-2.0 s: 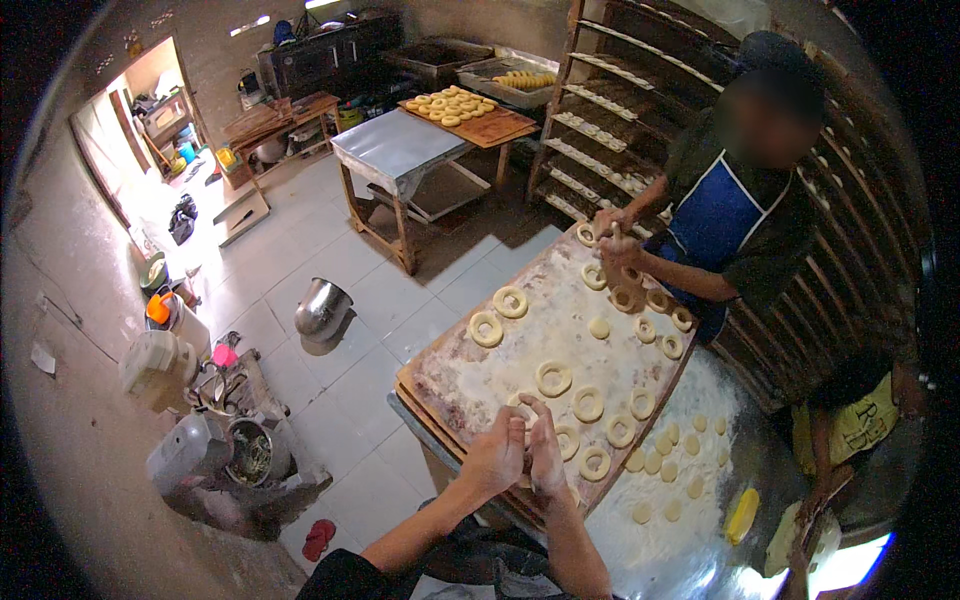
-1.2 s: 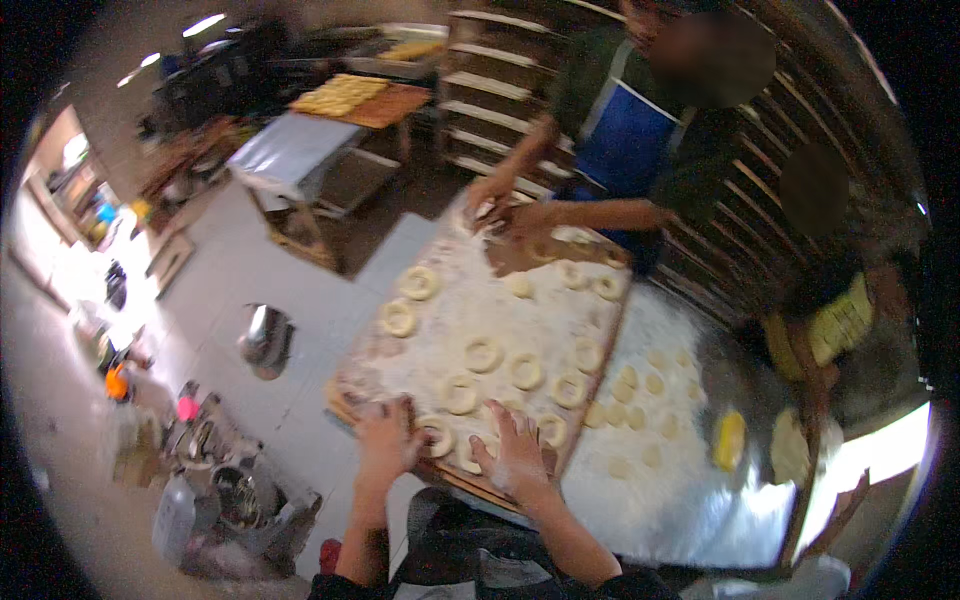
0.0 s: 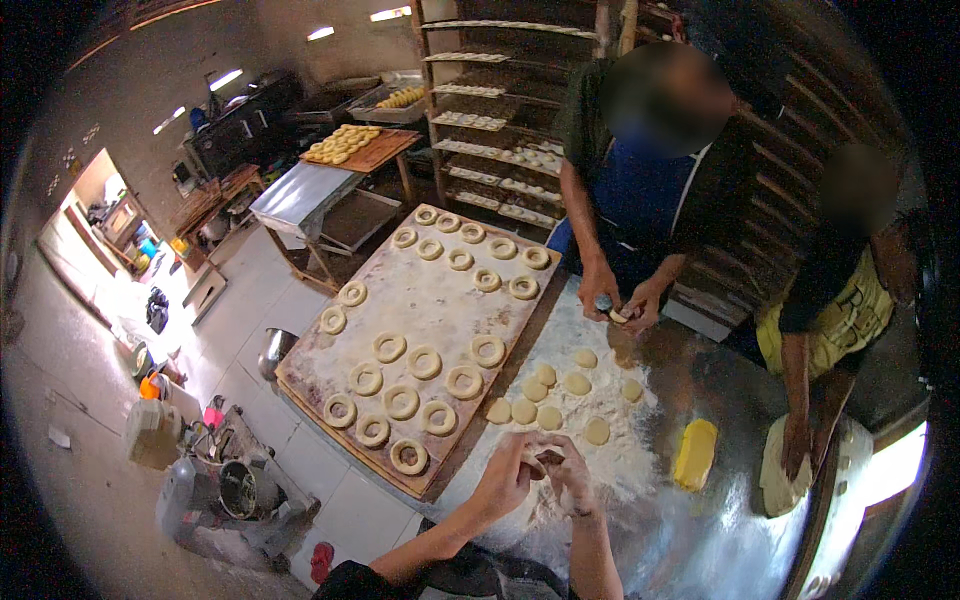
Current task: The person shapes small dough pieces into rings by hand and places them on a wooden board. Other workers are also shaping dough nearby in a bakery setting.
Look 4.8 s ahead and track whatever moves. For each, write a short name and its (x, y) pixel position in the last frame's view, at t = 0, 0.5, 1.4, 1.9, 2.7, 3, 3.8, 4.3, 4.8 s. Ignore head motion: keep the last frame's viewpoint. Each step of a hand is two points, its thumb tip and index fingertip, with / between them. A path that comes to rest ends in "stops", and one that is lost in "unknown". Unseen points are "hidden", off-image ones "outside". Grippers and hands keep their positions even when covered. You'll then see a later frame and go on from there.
dough ring: (540, 457) (499, 434) (461, 313) (451, 334) stops
dough ring: hidden hidden hidden hidden (572, 460) (578, 472) (438, 443) (322, 363) (312, 384)
left hand: (530, 467)/(533, 436) (490, 409)/(492, 404) (469, 319)/(469, 318) (444, 333)/(443, 304) (559, 467)/(559, 457) (566, 476)/(572, 455) (440, 420)/(441, 412) (339, 370)/(341, 367) (314, 360)/(305, 352)
right hand: (550, 461)/(548, 440) (551, 407)/(513, 387) (463, 317)/(482, 308) (464, 339)/(493, 313) (566, 470)/(584, 454) (581, 461)/(607, 437) (467, 410)/(455, 389) (346, 364)/(351, 353) (325, 352)/(356, 332)

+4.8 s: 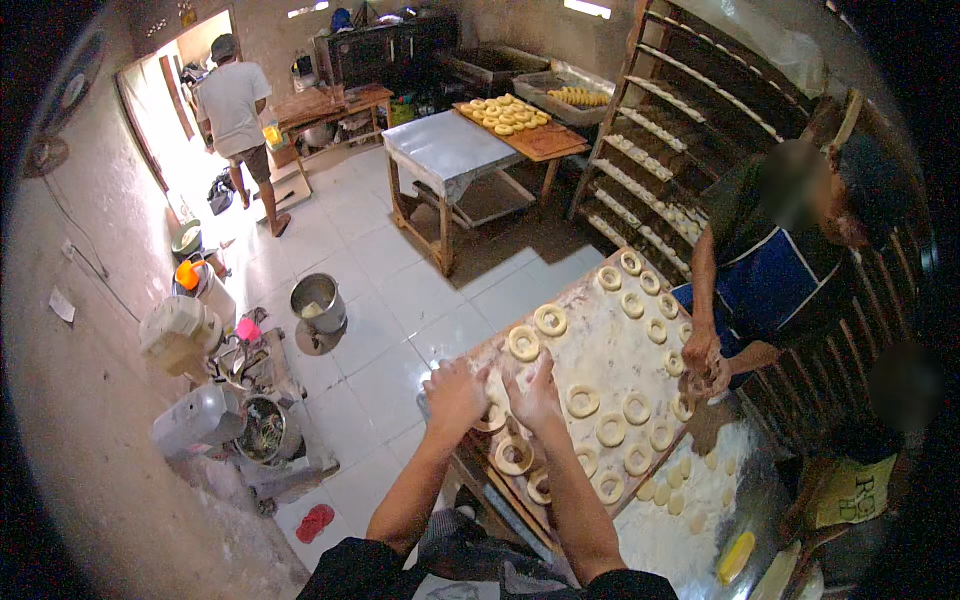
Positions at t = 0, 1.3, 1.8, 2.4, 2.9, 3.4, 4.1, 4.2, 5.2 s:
dough ring: hidden (688, 530) (695, 545) (640, 501) (539, 411) (476, 350) (461, 380) stops
left hand: (484, 378)/(470, 361) (670, 523)/(667, 514) (678, 543)/(691, 527) (629, 492)/(622, 481) (535, 412)/(532, 405) (477, 348)/(470, 351) (463, 392)/(435, 361) (463, 396)/(435, 364) (671, 521)/(665, 513)
right hand: (504, 376)/(535, 361) (669, 524)/(679, 516) (682, 527)/(703, 510) (671, 491)/(646, 467) (555, 413)/(539, 393) (486, 347)/(478, 333) (494, 385)/(509, 350) (505, 390)/(518, 357) (670, 523)/(687, 504)

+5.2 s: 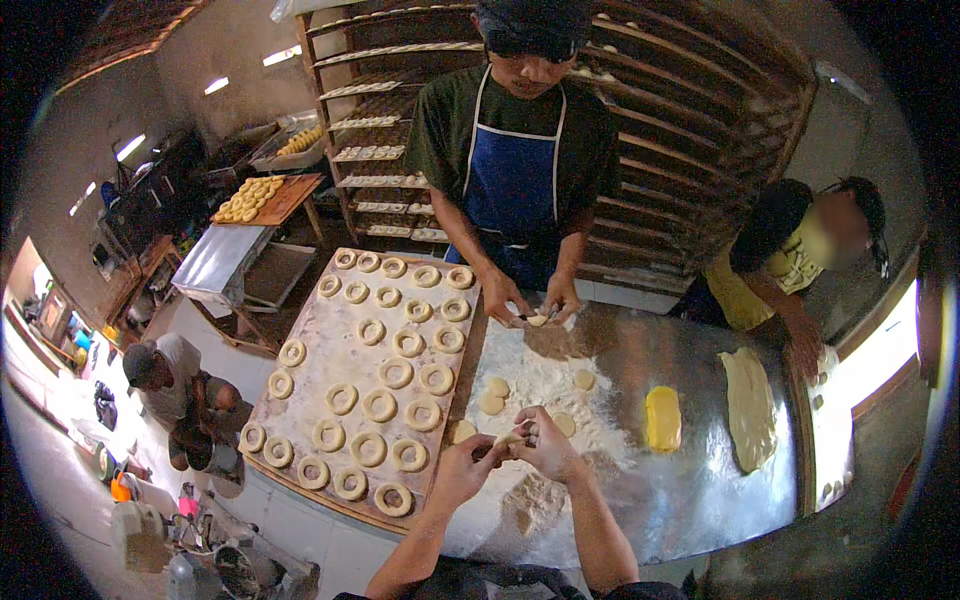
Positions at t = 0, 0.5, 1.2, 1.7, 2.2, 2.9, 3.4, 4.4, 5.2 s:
dough ring: (510, 439) (494, 451) (362, 427) (306, 409) (300, 419) stops
dough ring: hidden hidden hidden hidden hidden hidden (471, 443) (456, 456) (260, 393)
left hand: (500, 450)/(494, 444) (481, 452)/(467, 423) (339, 423)/(346, 417) (295, 402)/(300, 403) (281, 390)/(262, 382) (307, 422)/(284, 397) (454, 445)/(447, 431) (454, 452)/(450, 424) (277, 396)/(285, 394)
right hand: (508, 451)/(517, 421) (505, 450)/(495, 417) (362, 408)/(354, 407) (293, 396)/(294, 380) (304, 384)/(319, 343) (450, 414)/(459, 395) (468, 444)/(478, 429) (473, 438)/(469, 409) (282, 389)/(285, 371)

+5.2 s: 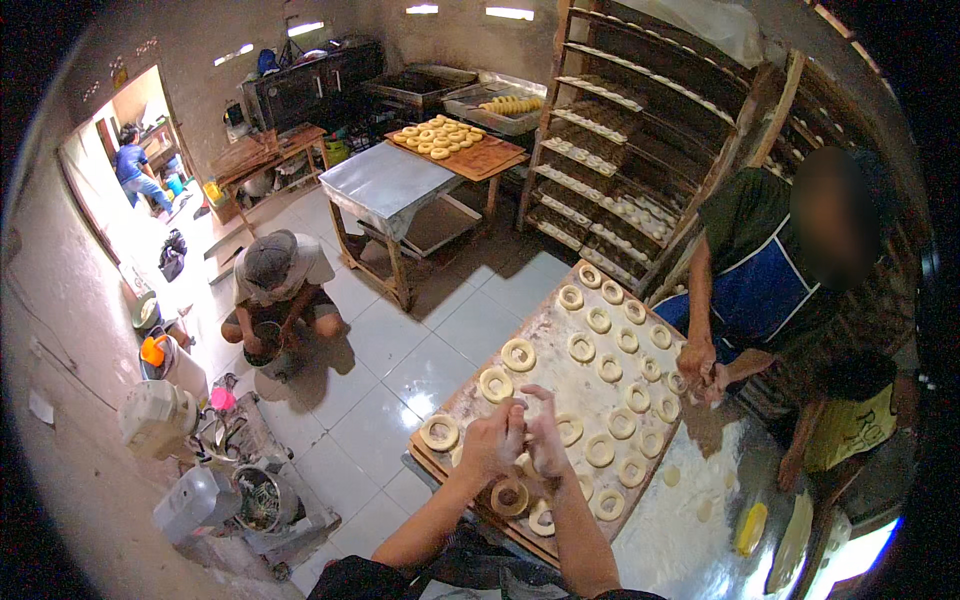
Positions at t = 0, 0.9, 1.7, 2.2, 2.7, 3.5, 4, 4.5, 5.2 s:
dough ring: (525, 412) (475, 412) stops
dough ring: (670, 475) (670, 475) (670, 475) hidden hidden (687, 514) (670, 516) (663, 503) (623, 470)
dough ring: (497, 384) (497, 384) (500, 382) (483, 389) (476, 402) (497, 380) stops
dough ring: (518, 355) (518, 355) (518, 355) (491, 374) (516, 360) stops
left hand: (517, 410)/(518, 407) (468, 411)/(454, 376) (489, 384)/(479, 343) (458, 401)/(460, 354) (458, 412)/(457, 361) (595, 461)/(605, 450) (701, 527)/(695, 518) (679, 519)/(696, 500) (629, 456)/(621, 455)
right hand: (544, 413)/(535, 386) (484, 408)/(507, 370) (500, 385)/(529, 357) (477, 402)/(496, 368) (477, 411)/(499, 379) (697, 511)/(705, 510) (694, 529)/(709, 516) (693, 518)/(690, 500) (672, 457)/(644, 437)

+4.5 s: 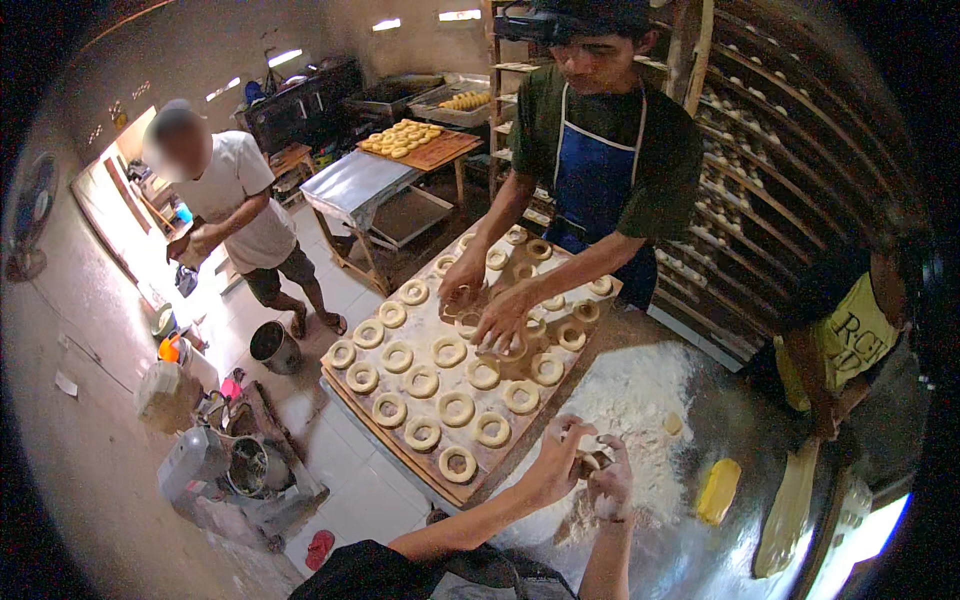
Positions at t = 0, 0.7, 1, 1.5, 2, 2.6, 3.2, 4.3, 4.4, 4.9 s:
dough ring: (590, 449) (482, 368) (446, 313) (429, 287) (434, 318) (426, 321) hidden (450, 300) stops
left hand: (578, 455)/(590, 430) (492, 369)/(492, 372) (461, 327)/(464, 333) (441, 290)/(445, 295) (430, 328)/(424, 298) (421, 331)/(419, 299) (391, 346)/(381, 311) (416, 302)/(415, 282) (424, 301)/(423, 281) (411, 309)/(415, 280)
right hand: (600, 457)/(602, 438) (526, 364)/(517, 353) (467, 322)/(477, 308) (446, 296)/(448, 288) (447, 330)/(464, 295) (436, 333)/(454, 299) (407, 343)/(414, 326) (416, 318)/(417, 301) (423, 309)/(426, 293) (415, 312)/(426, 291)

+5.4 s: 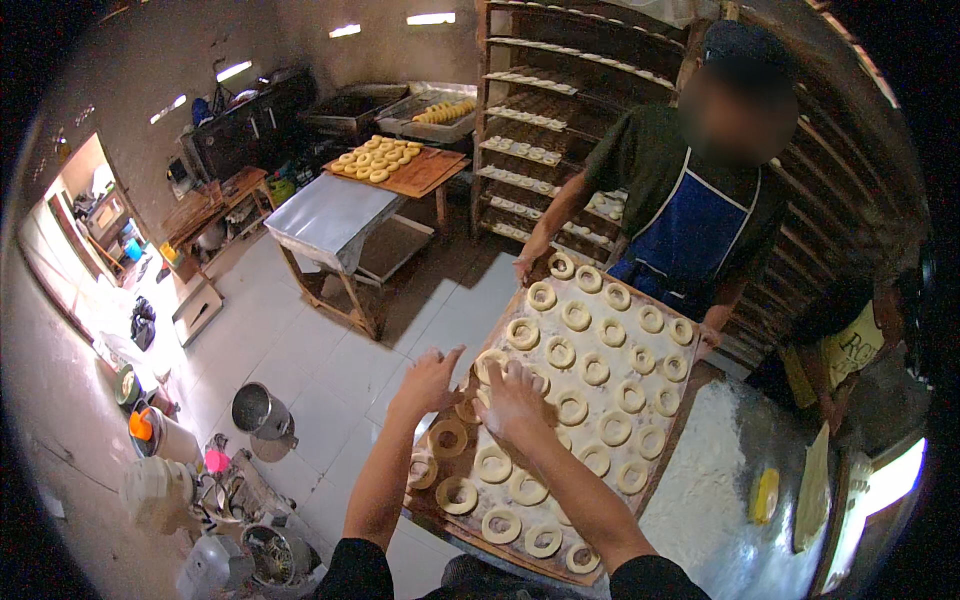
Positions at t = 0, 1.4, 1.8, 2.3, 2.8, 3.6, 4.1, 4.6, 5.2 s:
dough ring: hidden (560, 527) (672, 504) (698, 524) (711, 535) (672, 559) (623, 565) (586, 554) (568, 557)
flat dough disc: hidden (606, 537) (702, 502) hidden hidden hidden (692, 525) stops
left hand: (459, 396)/(458, 348) (576, 535)/(577, 522) (676, 510)/(683, 501) (708, 534)/(704, 523) (717, 537)/(719, 519) (663, 541)/(660, 541) (623, 545)/(617, 539) (599, 522)/(583, 507) (536, 517)/(537, 495)
right hand: (487, 401)/(496, 361) (616, 544)/(619, 526) (694, 509)/(702, 496) (701, 528)/(711, 507) (738, 525)/(731, 510) (705, 547)/(676, 517) (655, 548)/(637, 518) (612, 529)/(631, 510) (591, 525)/(606, 509)

